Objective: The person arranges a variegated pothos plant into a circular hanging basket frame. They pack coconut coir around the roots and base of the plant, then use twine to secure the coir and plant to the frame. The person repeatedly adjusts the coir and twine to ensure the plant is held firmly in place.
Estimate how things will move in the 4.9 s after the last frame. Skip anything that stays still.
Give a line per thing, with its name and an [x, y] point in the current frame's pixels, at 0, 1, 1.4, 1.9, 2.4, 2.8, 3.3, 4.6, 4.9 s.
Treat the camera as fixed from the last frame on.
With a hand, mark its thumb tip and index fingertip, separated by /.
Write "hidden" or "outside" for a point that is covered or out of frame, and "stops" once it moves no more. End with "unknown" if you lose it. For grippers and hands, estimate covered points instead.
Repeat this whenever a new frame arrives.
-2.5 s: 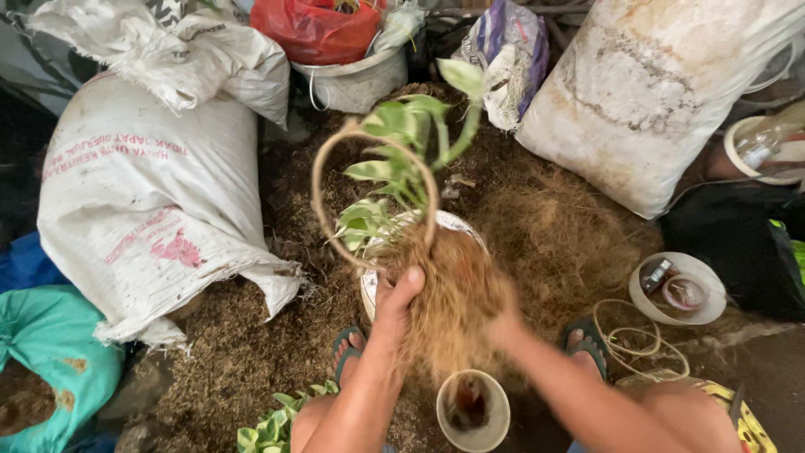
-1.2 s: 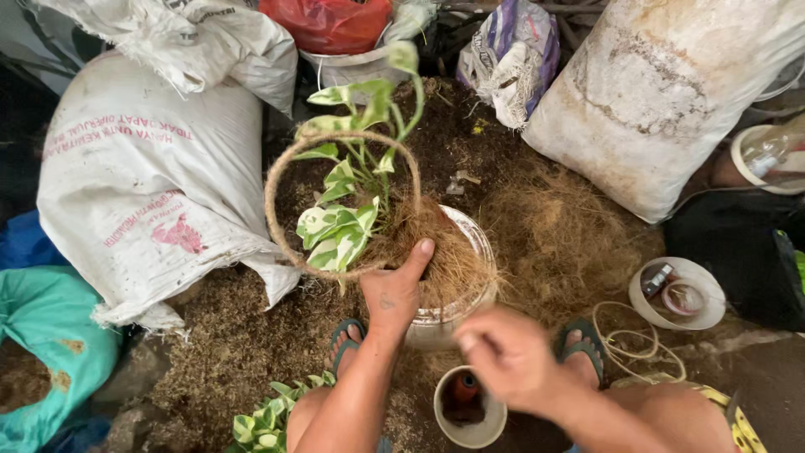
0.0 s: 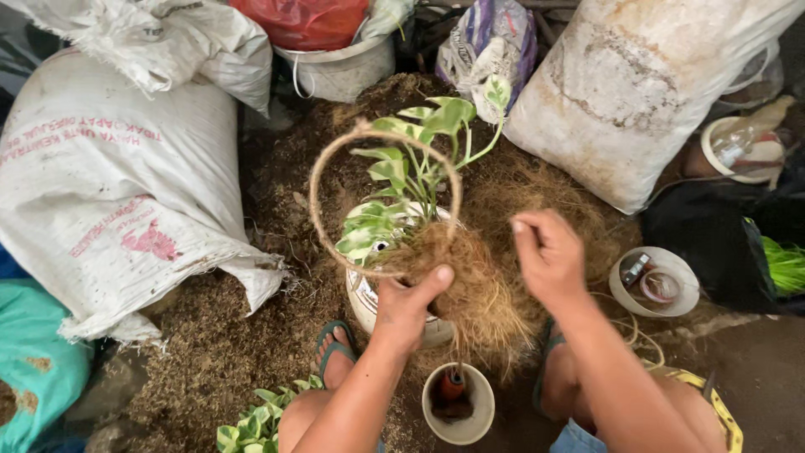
variegated pothos in coir ball with twine hoop: [425, 226] [418, 226] [417, 223] [408, 225] [440, 233] [396, 221] [438, 238] [358, 219] [351, 224]
left hand: [449, 270]/[438, 253] [424, 266]/[425, 248] [437, 274]/[424, 250] [420, 264]/[415, 240] [446, 288]/[436, 251] [422, 258]/[411, 237] [452, 283]/[437, 245] [390, 247]/[382, 239] [357, 234]/[357, 227]
right hand: [519, 233]/[516, 231] [434, 292]/[431, 289] [490, 297]/[485, 301] [425, 336]/[420, 331] [511, 228]/[506, 221] [412, 340]/[412, 338] [517, 242]/[512, 236] [461, 296]/[461, 308] [467, 289]/[463, 294]

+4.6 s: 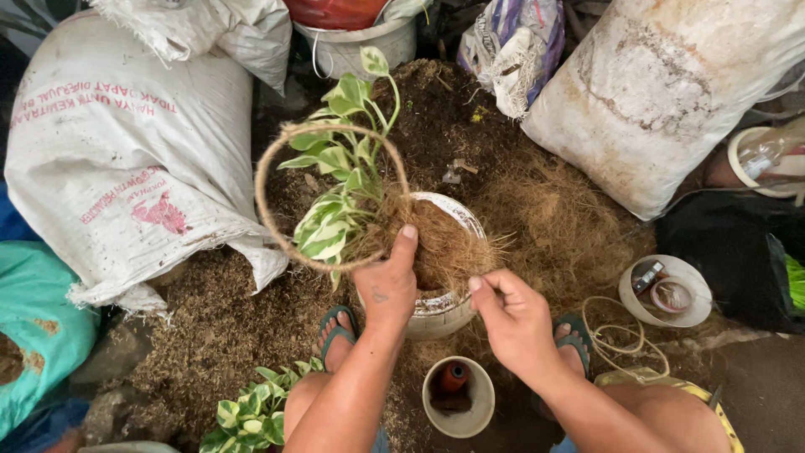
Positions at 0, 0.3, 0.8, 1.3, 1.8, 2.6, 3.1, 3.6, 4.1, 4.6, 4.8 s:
variegated pothos in coir ball with twine hoop: [377, 201] [369, 207] [333, 214] [387, 214] [370, 208] [378, 212] [379, 215] [379, 217] [390, 219] [405, 220] [396, 213]
red-handled scissors: [714, 400] [714, 400] [714, 400] [714, 400] [677, 442] [498, 281] [466, 274] [652, 298] [691, 442] hidden hidden
left hand: [408, 232]/[399, 224] [375, 217]/[374, 211] [348, 216]/[343, 209] [363, 200]/[362, 195] [391, 212]/[384, 215] [397, 208]/[395, 207] [399, 208]/[403, 207] [394, 213]/[395, 210] [379, 212]/[396, 213] [395, 214]/[410, 215] [387, 213]/[403, 212]
right hand: [474, 287]/[473, 300] [480, 281]/[475, 287] [437, 344]/[441, 329] outside outside [490, 303]/[529, 266] [464, 294]/[502, 256] [667, 292]/[640, 293] [671, 423]/[687, 445] [581, 272]/[581, 261] [463, 276]/[457, 259]

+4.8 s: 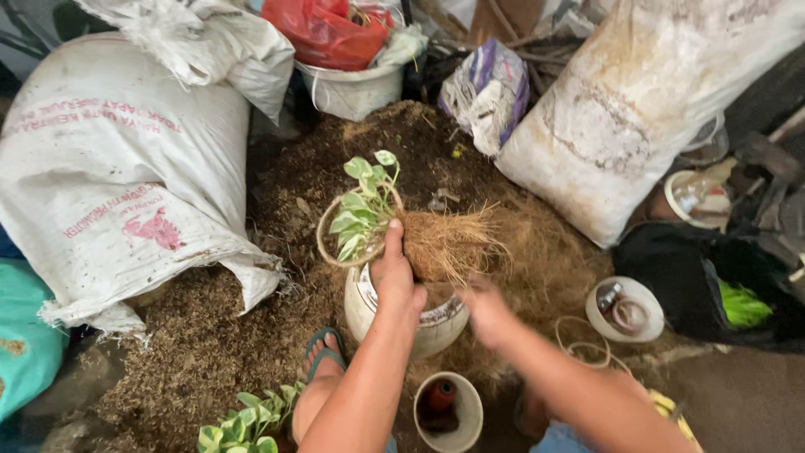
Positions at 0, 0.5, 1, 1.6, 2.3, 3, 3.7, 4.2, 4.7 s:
variegated pothos in coir ball with twine hoop: [400, 226] [352, 217] [429, 235] [411, 225] [397, 222] [429, 223] [413, 217] [448, 245] [456, 235]
left hand: [393, 225]/[405, 227] [378, 222]/[377, 226] [431, 245]/[431, 236] [411, 245]/[406, 233] [400, 243]/[407, 235] [445, 265]/[437, 246] [436, 255]/[426, 242] [447, 290]/[439, 249] [454, 264]/[424, 238]
right hand: [456, 290]/[448, 275] [446, 358]/[441, 348] [475, 248]/[471, 245] [511, 246]/[505, 243] [513, 290]/[507, 290] [484, 310]/[477, 307] [425, 347]/[419, 347] [478, 259]/[469, 254] [490, 253]/[484, 252]

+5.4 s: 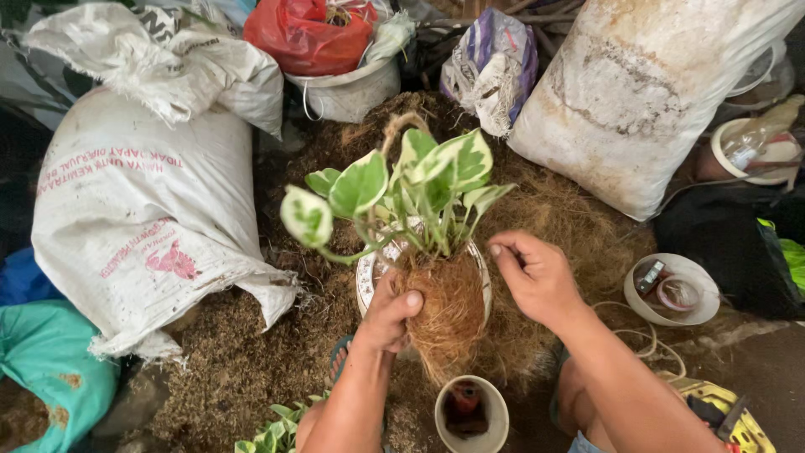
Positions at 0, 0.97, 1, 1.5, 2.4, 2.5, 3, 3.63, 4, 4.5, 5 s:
variegated pothos in coir ball with twine hoop: [434, 245] [438, 236] [434, 237] [413, 242] [439, 247] [439, 247] [409, 234] [390, 228] [418, 233] [413, 231] [434, 235]
left hand: [417, 298]/[429, 249] [467, 308]/[423, 251] [470, 310]/[423, 252] [413, 295]/[417, 251] [430, 305]/[426, 259] [421, 303]/[431, 258] [436, 289]/[402, 238] [409, 270]/[397, 238] [437, 290]/[413, 249] [406, 274]/[415, 241] [453, 286]/[422, 243]
right hand: [499, 252]/[491, 246] [505, 248]/[500, 244] [501, 249]/[497, 246] [505, 240]/[498, 236] [501, 240]/[492, 235] [481, 245]/[472, 236] [465, 321]/[457, 319] [427, 343]/[420, 333] [482, 267]/[474, 261] [439, 280]/[432, 268] [477, 272]/[473, 269]

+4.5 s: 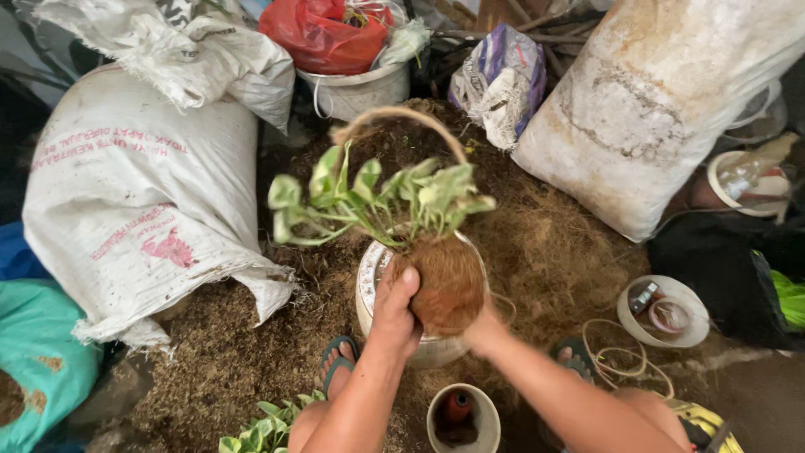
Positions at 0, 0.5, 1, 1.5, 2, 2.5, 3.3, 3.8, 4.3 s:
variegated pothos in coir ball with twine hoop: [421, 233] [442, 238] [419, 236] [417, 235] [401, 227] [439, 250] [437, 235] stops
left hand: [412, 274]/[421, 243] [459, 290]/[429, 245] [406, 274]/[426, 245] [417, 273]/[415, 244] [397, 267]/[406, 236] [427, 286]/[432, 253] [456, 301]/[425, 249] [449, 303]/[419, 245] [437, 297]/[416, 236]
right hand: [440, 284]/[434, 271] [483, 277]/[481, 274] [452, 288]/[447, 273] [494, 275]/[490, 269] [418, 364]/[414, 360] [489, 253]/[480, 243] [494, 257]/[490, 253] [517, 256]/[516, 254] [506, 252]/[504, 247]

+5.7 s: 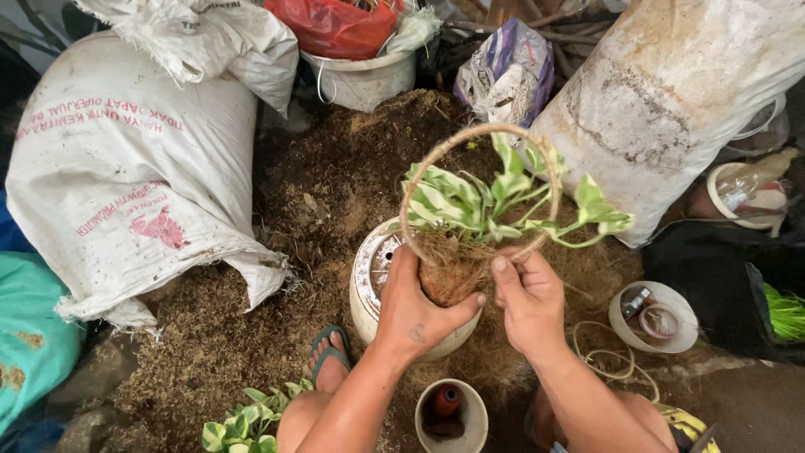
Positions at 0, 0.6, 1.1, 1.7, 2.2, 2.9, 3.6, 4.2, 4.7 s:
variegated pothos in coir ball with twine hoop: [472, 226] [465, 235] [457, 227] [379, 207] [394, 247] [339, 197] [379, 217] [411, 237] [411, 236]
left hand: [477, 298]/[429, 243] [475, 294]/[438, 242] [456, 279]/[427, 245] [378, 256]/[360, 230] [389, 232]/[371, 212] [353, 249]/[331, 228] [393, 258]/[362, 234] [417, 249]/[395, 244] [410, 243]/[383, 247]
right hand: [504, 265]/[498, 260] [491, 264]/[489, 259] [518, 279]/[517, 278] [489, 296]/[491, 273] [454, 372]/[456, 350] [436, 341]/[431, 319] [531, 344]/[532, 358] [514, 346]/[527, 363] [518, 344]/[520, 347]

